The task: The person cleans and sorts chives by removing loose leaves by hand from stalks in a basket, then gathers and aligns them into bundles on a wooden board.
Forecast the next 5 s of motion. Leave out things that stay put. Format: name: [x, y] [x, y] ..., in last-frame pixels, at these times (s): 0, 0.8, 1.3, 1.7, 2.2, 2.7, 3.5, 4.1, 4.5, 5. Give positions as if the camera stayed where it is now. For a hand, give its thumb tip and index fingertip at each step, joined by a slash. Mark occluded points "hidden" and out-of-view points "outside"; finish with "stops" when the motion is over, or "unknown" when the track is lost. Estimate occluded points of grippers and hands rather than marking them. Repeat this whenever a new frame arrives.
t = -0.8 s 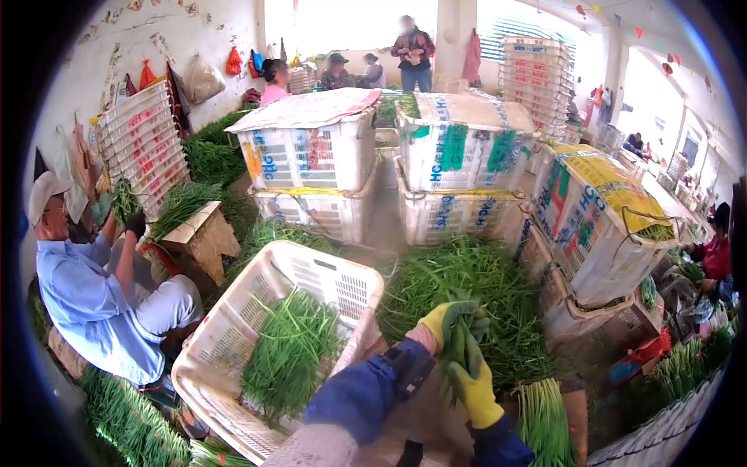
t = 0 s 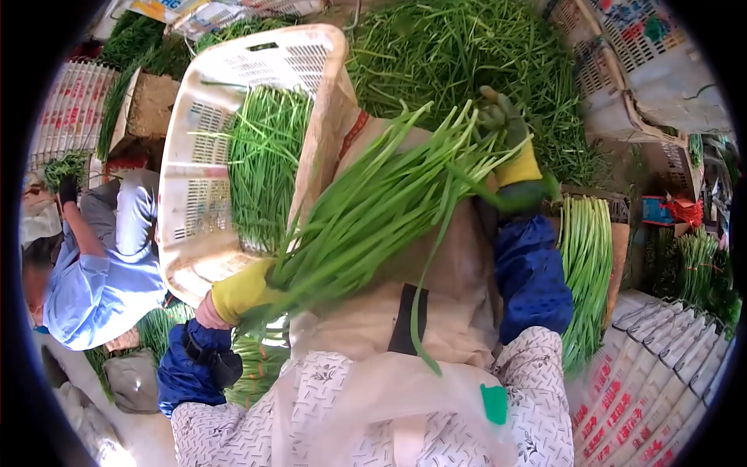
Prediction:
bunch of green chives: [368, 216] [362, 229] [363, 205] [358, 209] [366, 209] [363, 208] [362, 214] [359, 216] [357, 221] [354, 205]
left hand: [296, 300]/[308, 271] [304, 308]/[306, 281] [304, 295]/[310, 265] [315, 288]/[320, 260] [309, 294]/[317, 267] [314, 290]/[320, 269] [309, 298]/[318, 267] [299, 301]/[297, 263] [307, 296]/[299, 260] [298, 286]/[302, 269]
right hand: [507, 98]/[482, 91] [402, 135]/[404, 121] [552, 64]/[556, 61] [423, 160]/[444, 138] [480, 108]/[510, 76] [480, 125]/[481, 113] [524, 99]/[533, 87] [518, 59]/[520, 61] [432, 163]/[444, 147] [556, 117]/[574, 105]

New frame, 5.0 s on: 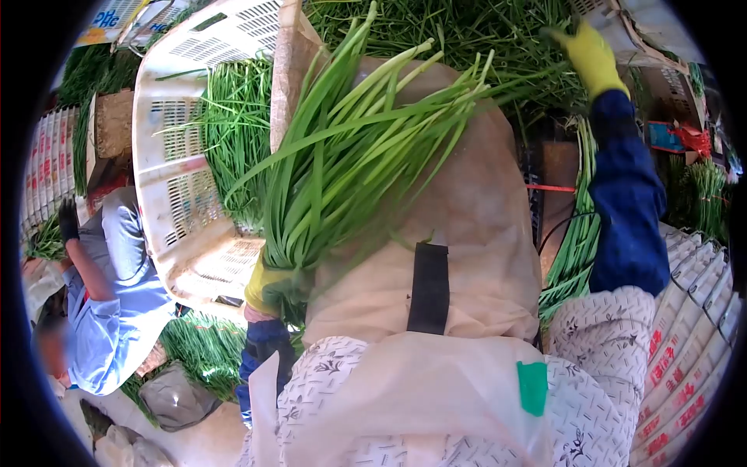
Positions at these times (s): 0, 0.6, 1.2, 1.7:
right hand: [559, 33]/[576, 20] [556, 25]/[565, 12] [499, 25]/[492, 15] [465, 97]/[456, 66]

